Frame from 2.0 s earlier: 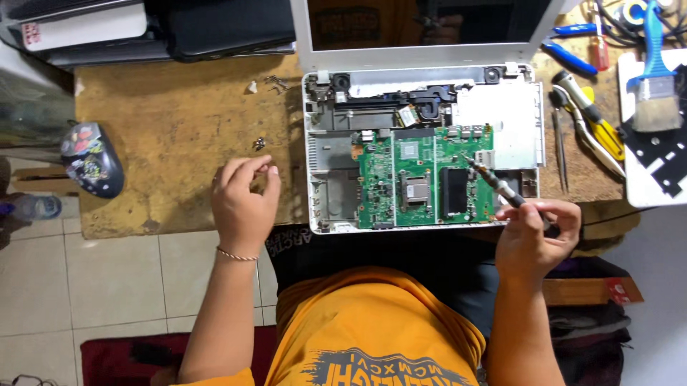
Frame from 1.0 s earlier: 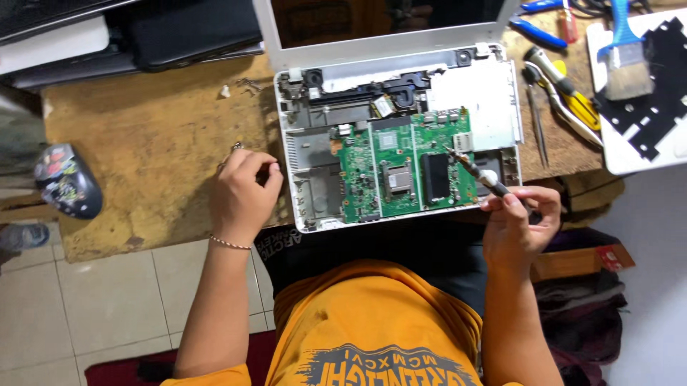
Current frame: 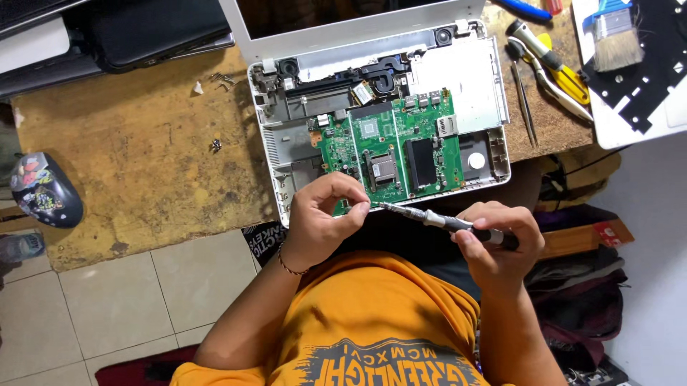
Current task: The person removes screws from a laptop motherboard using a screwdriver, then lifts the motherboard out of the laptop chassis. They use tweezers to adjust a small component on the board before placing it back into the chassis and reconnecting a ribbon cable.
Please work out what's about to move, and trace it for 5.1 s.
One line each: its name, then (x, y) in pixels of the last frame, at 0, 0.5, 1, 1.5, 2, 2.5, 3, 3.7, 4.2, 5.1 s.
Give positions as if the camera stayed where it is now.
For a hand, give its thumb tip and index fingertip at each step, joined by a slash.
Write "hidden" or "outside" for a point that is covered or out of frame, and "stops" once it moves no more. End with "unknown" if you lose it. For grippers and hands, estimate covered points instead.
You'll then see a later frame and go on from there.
grey and black screwdriver: (449, 223) (449, 226) (449, 229) (447, 232) (451, 220) (439, 213) (403, 204) (389, 196) (378, 191) hidden
tiny screw: (372, 204) (376, 209) (375, 213) (375, 218) (387, 203) (380, 195) (373, 195) hidden hidden hidden
left hand: (370, 204)/(365, 200) (374, 208)/(369, 204) (373, 214)/(366, 209) (372, 218)/(366, 214) (355, 197)/(356, 194) (359, 201)/(365, 191) (374, 212)/(378, 175) (390, 194)/(383, 144) (400, 206)/(390, 135) (386, 209)/(385, 145)
right hand: (455, 229)/(478, 227) (456, 233)/(476, 231) (456, 236)/(476, 232) (455, 239)/(475, 234) (452, 227)/(470, 224) (434, 211)/(438, 214) (402, 220)/(407, 211) (375, 192)/(403, 177) (380, 202)/(399, 185) (381, 210)/(384, 174)

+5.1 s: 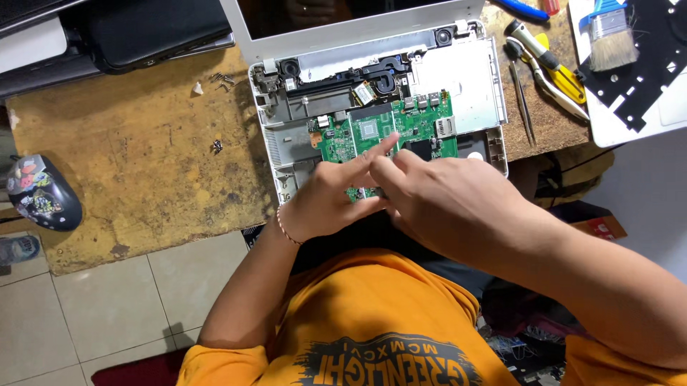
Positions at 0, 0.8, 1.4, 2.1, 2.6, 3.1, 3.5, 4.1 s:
grey and black screwdriver: hidden hidden (456, 185) (456, 194) (447, 214) (452, 219) (451, 221) (455, 184)
tiny screw: hidden hidden hidden hidden (327, 197) (374, 198) (374, 202) (384, 161)
left hand: (391, 206)/(391, 143) (354, 192)/(355, 169) (264, 159)/(264, 156) (252, 169)/(254, 161) (321, 188)/(323, 187) (362, 198)/(368, 197) (364, 198)/(367, 200) (354, 186)/(356, 185)
right hand: (387, 207)/(389, 172) (377, 202)/(396, 196) (459, 194)/(477, 181) (461, 199)/(475, 190) (450, 227)/(475, 218) (454, 229)/(480, 220) (451, 232)/(477, 225) (452, 194)/(475, 186)

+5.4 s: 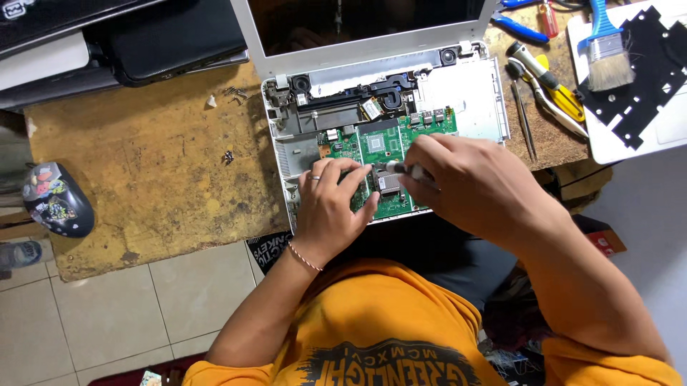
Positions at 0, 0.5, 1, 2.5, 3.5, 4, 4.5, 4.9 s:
grey and black screwdriver: (414, 172) (396, 160) (391, 156) hidden (392, 151) (386, 167) (434, 166) (478, 166)
left hand: (377, 192)/(369, 169) (390, 181)/(365, 118) (394, 170)/(381, 103) (389, 158)/(380, 109) (391, 165)/(377, 107) (376, 193)/(372, 161) (348, 185)/(343, 164) (264, 182)/(265, 171)
right hand: (400, 178)/(423, 171) (383, 173)/(400, 135) (383, 170)/(387, 119) (378, 159)/(400, 133) (389, 167)/(398, 123) (377, 171)/(394, 157) (412, 183)/(433, 166) (489, 175)/(508, 168)

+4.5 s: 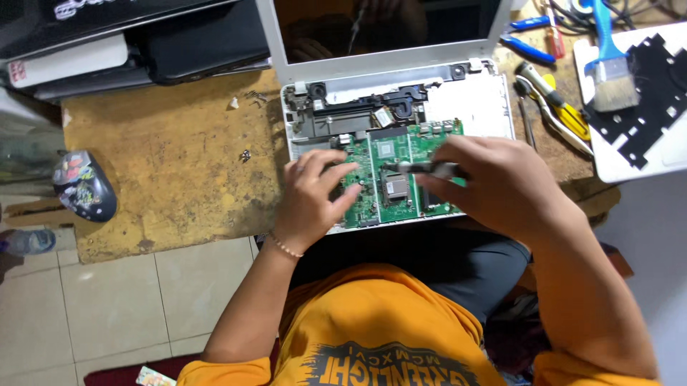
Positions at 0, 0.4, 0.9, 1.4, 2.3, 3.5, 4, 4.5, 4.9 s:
grey and black screwdriver: (442, 169) (485, 173) (478, 190) (469, 221) (472, 228) (464, 216) (458, 213) (437, 209) (439, 207)
tiny screw: hidden hidden (314, 173) (389, 202) (394, 211) (413, 203) (413, 201) (415, 201) hidden
left hand: (359, 186)/(355, 166) (279, 179)/(280, 169) (310, 178)/(311, 176) (391, 205)/(388, 198) (395, 215)/(390, 207) (400, 213)/(403, 198) (400, 214)/(404, 198) (404, 215)/(411, 195) (430, 215)/(431, 169)
right hand: (421, 185)/(441, 169) (495, 181)/(513, 176) (487, 205)/(512, 192) (470, 231)/(500, 226) (475, 236)/(501, 231) (472, 223)/(477, 217) (465, 220)/(471, 216) (440, 220)/(443, 211) (438, 213)/(459, 208)

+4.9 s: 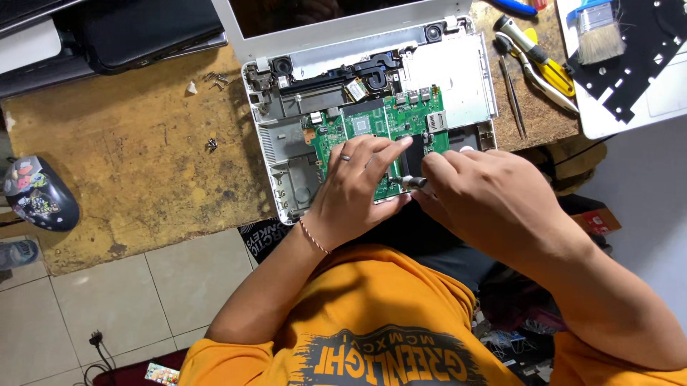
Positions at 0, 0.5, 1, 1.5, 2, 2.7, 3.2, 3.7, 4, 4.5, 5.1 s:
left hand: (410, 192)/(407, 143) (425, 194)/(423, 136) (410, 191)/(432, 132) (412, 184)/(431, 128) (426, 198)/(436, 130) (415, 189)/(432, 131) (393, 181)/(414, 140) (381, 172)/(382, 162) (381, 173)/(383, 160) stops
right hand: (418, 190)/(439, 182) (426, 195)/(420, 162) (410, 198)/(414, 158) (411, 178)/(433, 154) (414, 192)/(419, 158) (423, 186)/(419, 166) (414, 190)/(444, 177) (413, 185)/(437, 181) (405, 183)/(448, 186) (410, 187)/(443, 182) (406, 189)/(446, 192)

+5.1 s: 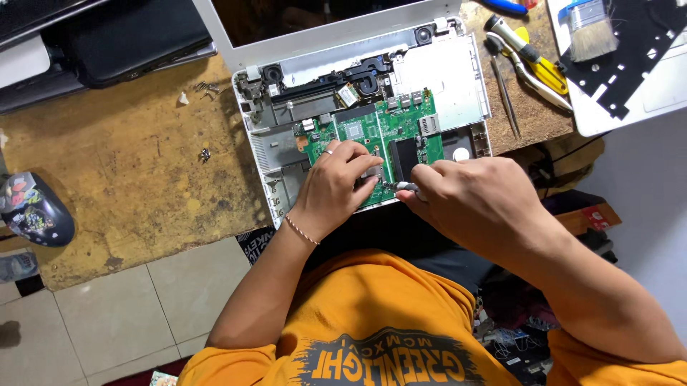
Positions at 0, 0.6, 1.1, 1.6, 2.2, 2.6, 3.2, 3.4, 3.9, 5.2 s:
grey and black screwdriver: (414, 189) (536, 122) (539, 41) (518, 83) (501, 88) stops
green laptop motherboard: (375, 148) (375, 148) (375, 148) (375, 148) (375, 148) (375, 155) (376, 148) (378, 135) (379, 119) (289, 83)
white toothbrush with dark bristles: (525, 76) (525, 76) (512, 52) (536, 74) stops
left hand: (377, 175)/(379, 161) (375, 179)/(381, 167) (376, 179)/(383, 167) (375, 178)/(381, 167) (364, 178)/(374, 171) (317, 174)/(309, 166) (313, 176)/(303, 163) (306, 170)/(298, 150) (280, 161)/(280, 122) (247, 159)/(246, 149)
right hand: (401, 194)/(442, 197) (544, 140)/(551, 131) (545, 69)/(543, 54) (521, 102)/(521, 90) (503, 106)/(514, 94) (438, 143)/(444, 145) (452, 137)/(451, 140) (462, 128)/(460, 130) (477, 128)/(465, 97) (358, 172)/(372, 125)

